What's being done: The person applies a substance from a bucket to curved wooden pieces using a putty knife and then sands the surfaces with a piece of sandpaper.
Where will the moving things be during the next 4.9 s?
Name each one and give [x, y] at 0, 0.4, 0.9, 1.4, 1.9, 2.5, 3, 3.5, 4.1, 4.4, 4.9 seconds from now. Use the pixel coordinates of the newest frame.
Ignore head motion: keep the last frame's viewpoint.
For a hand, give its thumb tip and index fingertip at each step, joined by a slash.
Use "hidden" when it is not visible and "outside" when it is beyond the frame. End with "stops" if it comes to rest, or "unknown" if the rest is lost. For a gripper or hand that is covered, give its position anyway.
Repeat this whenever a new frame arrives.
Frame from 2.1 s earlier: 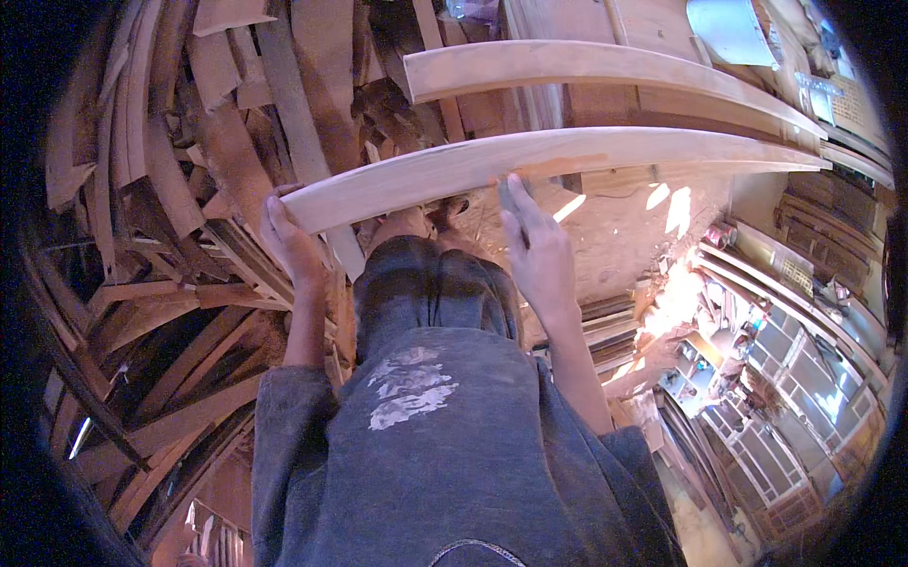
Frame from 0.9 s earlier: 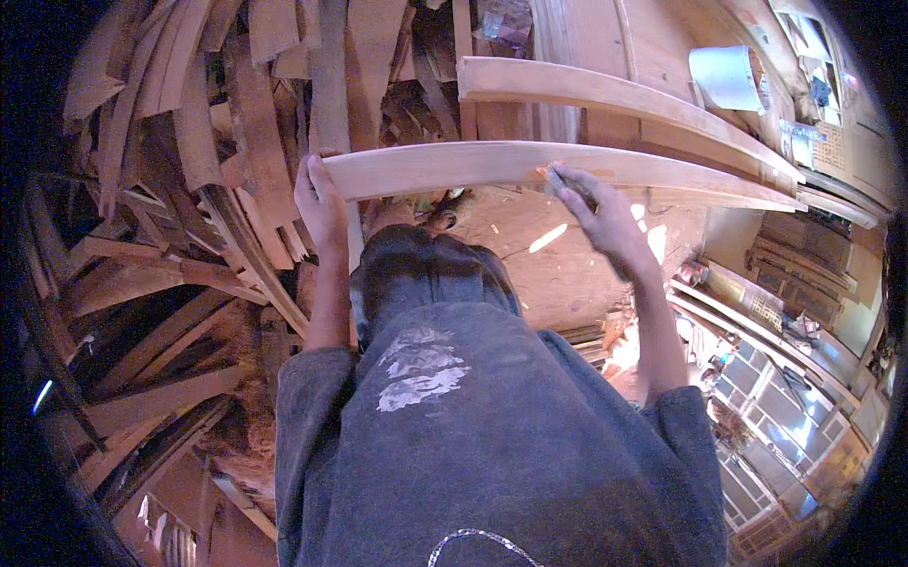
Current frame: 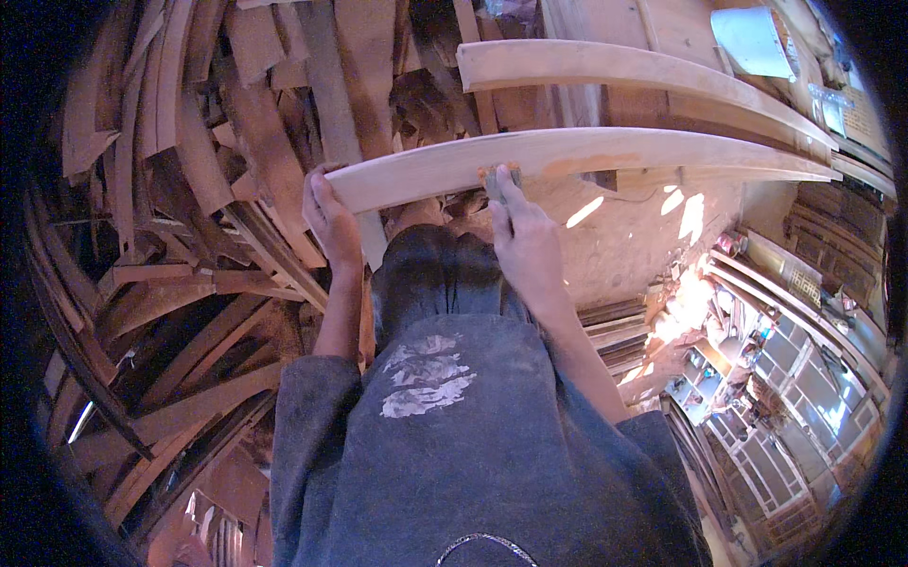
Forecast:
putty knife: [502, 189] [488, 193] [473, 198] [458, 210] [466, 171] [518, 186] [467, 207] [450, 210] [436, 197] [436, 213] [432, 220]
long grooved wooden piece: [624, 147] [623, 149] [617, 151] [619, 154] [606, 149] [615, 150] [617, 149] [608, 150] [608, 151] [607, 153] [597, 155]
right hand: [498, 209]/[505, 172] [482, 209]/[493, 169] [466, 214]/[478, 172] [454, 222]/[461, 181] [471, 196]/[456, 169] [512, 206]/[509, 171] [468, 226]/[470, 183] [456, 228]/[455, 185] [437, 220]/[435, 178] [436, 233]/[432, 191] [434, 241]/[425, 201]

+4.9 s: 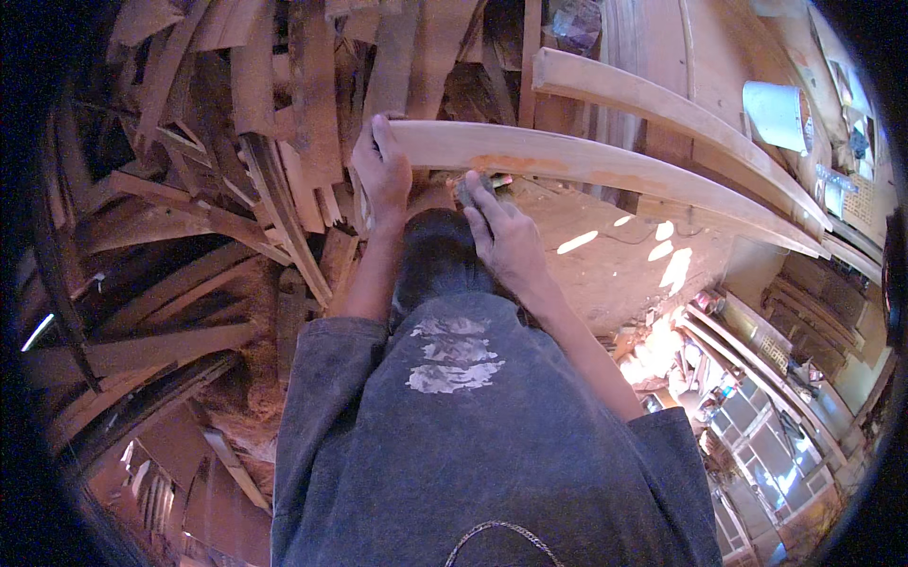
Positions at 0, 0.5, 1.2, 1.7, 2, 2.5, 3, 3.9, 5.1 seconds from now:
putty knife: [472, 194] [492, 162] [618, 270] [584, 240] [595, 236] [614, 291] [660, 330] [711, 290] [751, 256]
long grooved wooden piece: [636, 173] [632, 178] [646, 175] [674, 132] stops
left hand: [379, 115]/[399, 122] [379, 116]/[401, 119] [378, 120]/[398, 122] [419, 142]/[371, 105] [476, 280]/[492, 241] [486, 288]/[523, 275] [624, 332]/[643, 309] [725, 316]/[729, 303] [753, 297]/[750, 280]
right hand: [469, 215]/[471, 174] [500, 182]/[484, 158] [592, 213]/[582, 183] [607, 226]/[569, 210] [618, 232]/[578, 220] [627, 287]/[601, 273] [667, 328]/[656, 318] [720, 287]/[709, 287] [752, 259]/[745, 261]

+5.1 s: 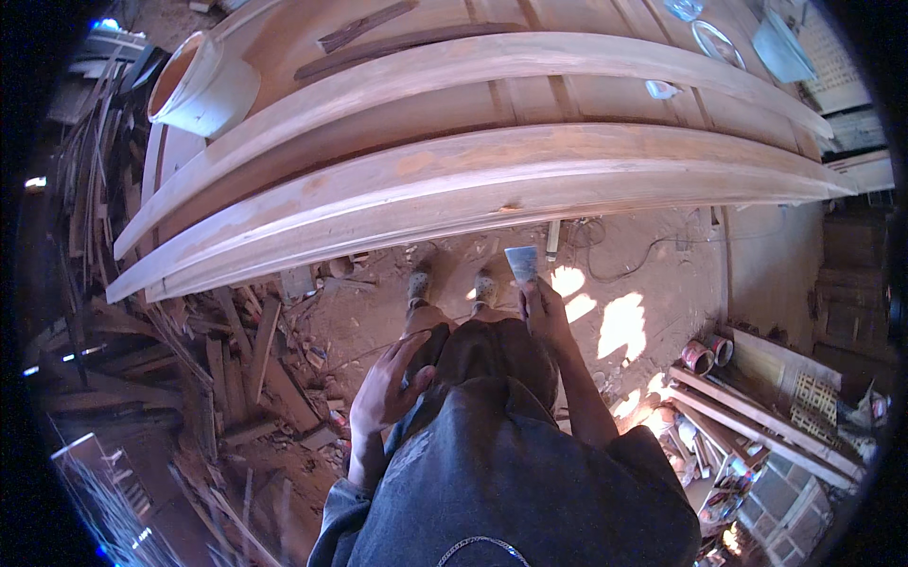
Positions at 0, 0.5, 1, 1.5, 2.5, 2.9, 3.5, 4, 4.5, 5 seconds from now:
putty knife: [526, 275] [509, 235] [564, 207] [447, 217] [197, 75] [202, 65] [205, 78] [206, 75] [198, 67] [188, 57]
long grooved wooden piece: [475, 156] [475, 156] [475, 156] [475, 156] [475, 156] [268, 217] [253, 202] [257, 210] [258, 225] [222, 217]
left hand: [434, 374]/[422, 335] [445, 364]/[444, 332] [454, 348]/[459, 324] [348, 315]/[359, 303] [226, 281]/[226, 240] [221, 264]/[216, 223] [210, 241]/[219, 218] [219, 253]/[217, 218] [221, 267]/[214, 231] [190, 263]/[178, 251]
right hand: [526, 282]/[519, 292] [513, 239]/[508, 262] [574, 201]/[601, 209] [441, 210]/[483, 210] [205, 61]/[197, 62] [208, 49]/[209, 55] [215, 65]/[221, 69] [215, 63]/[220, 67] [211, 66]/[219, 64] [187, 48]/[199, 50]

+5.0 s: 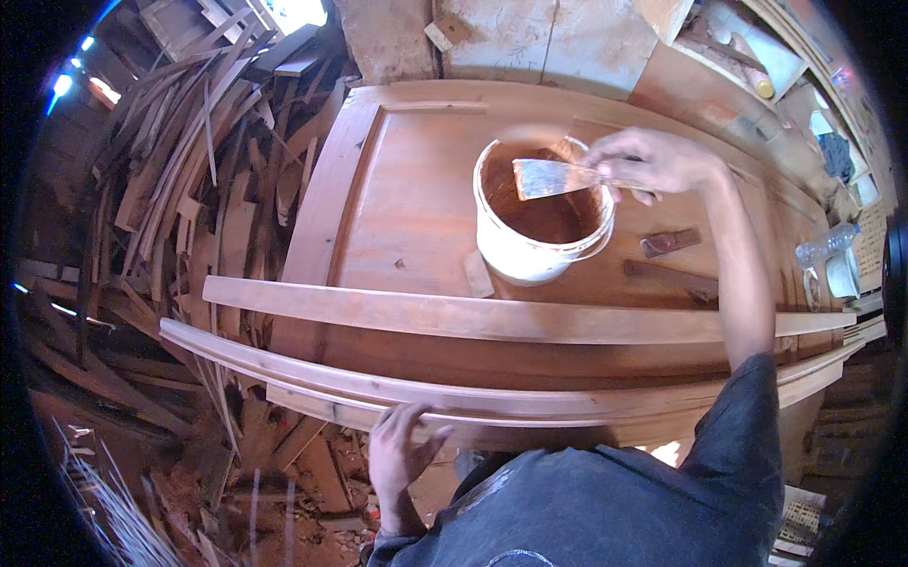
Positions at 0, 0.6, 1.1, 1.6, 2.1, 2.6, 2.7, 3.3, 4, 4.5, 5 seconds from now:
putty knife: [567, 177] [555, 190] [530, 186] [509, 183] [601, 193] [691, 248] [683, 220] [531, 184] [539, 195] [545, 205] [545, 221]
long grooved wooden piece: [546, 407] [563, 396] [564, 408] [555, 416] [553, 409] [570, 392] [573, 394] [570, 407] [576, 436] [560, 439] [569, 451]
left hand: [448, 431]/[428, 412] [438, 421]/[428, 410] [466, 389]/[448, 375] [462, 388]/[449, 381] [458, 383]/[446, 380] [448, 374]/[441, 376] [446, 374]/[440, 379] [466, 409]/[454, 390] [436, 412]/[424, 395] [426, 417]/[415, 401] [423, 421]/[413, 407]
right hand: [594, 176]/[581, 179] [583, 186]/[579, 184] [539, 171]/[545, 174] [533, 173]/[540, 177] [631, 198]/[624, 192] [712, 276]/[705, 262] [700, 255]/[695, 236] [561, 185]/[564, 190] [550, 188]/[548, 189] [561, 205]/[559, 204] [569, 220]/[572, 223]

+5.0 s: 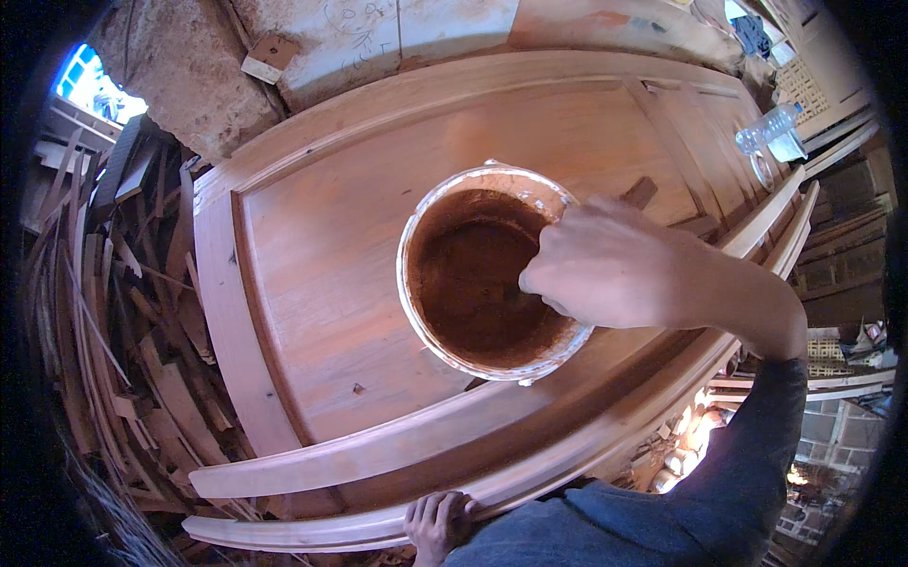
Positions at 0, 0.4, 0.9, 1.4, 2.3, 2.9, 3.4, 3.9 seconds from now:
putty knife: [516, 293] [512, 286] [506, 276] [630, 254] [585, 335] [675, 454] [625, 453] [617, 442]
long grooved wooden piece: [603, 432] [603, 439] [595, 441] [589, 445] [583, 452] [604, 435] [613, 414] [625, 412]
left hand: [471, 501]/[455, 496] [470, 499]/[455, 496] [473, 499]/[457, 495] [470, 490]/[454, 485] [453, 486]/[442, 484] [480, 502]/[452, 481] [460, 510]/[442, 484] [468, 512]/[445, 486]
right hand: [548, 283]/[549, 281] [521, 278]/[518, 277] [529, 268]/[529, 268] [677, 279]/[665, 239] [619, 349]/[583, 330] [689, 459]/[677, 427] [618, 468]/[635, 434] [611, 463]/[624, 430]

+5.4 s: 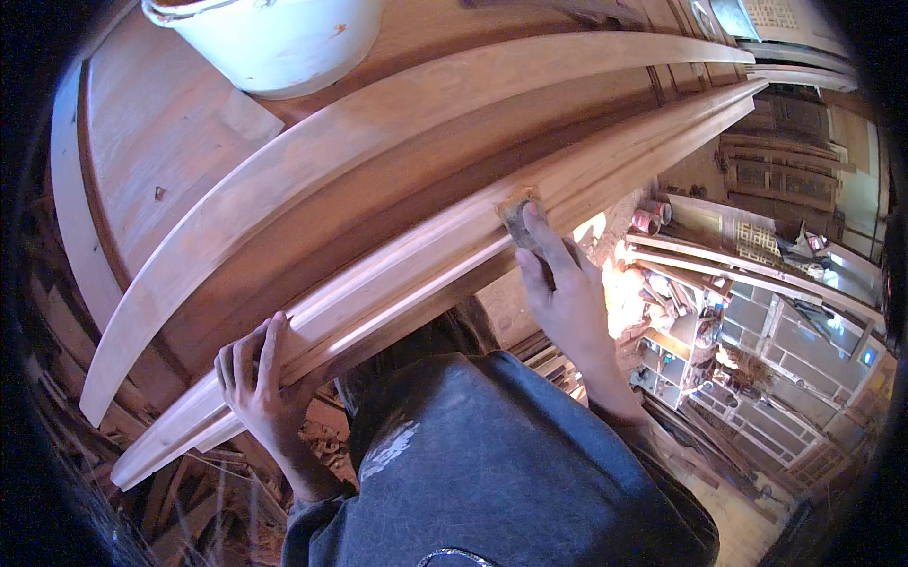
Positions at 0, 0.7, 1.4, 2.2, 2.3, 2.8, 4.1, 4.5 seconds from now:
putty knife: [524, 231] [594, 189] [527, 227] [604, 180] [634, 174] [597, 224] [609, 170] [593, 145]
left hand: [327, 360]/[276, 314] [329, 363]/[276, 309] [316, 355]/[278, 312] [328, 361]/[279, 311] [329, 360]/[280, 310] [453, 395]/[425, 332] [468, 340]/[438, 294] [463, 328]/[431, 275]
right hand: [521, 259]/[529, 207] [611, 202]/[592, 169] [523, 253]/[532, 202] [616, 199]/[596, 160] [628, 201]/[612, 159] [601, 215]/[609, 212] [606, 163]/[611, 158] [607, 146]/[597, 133]

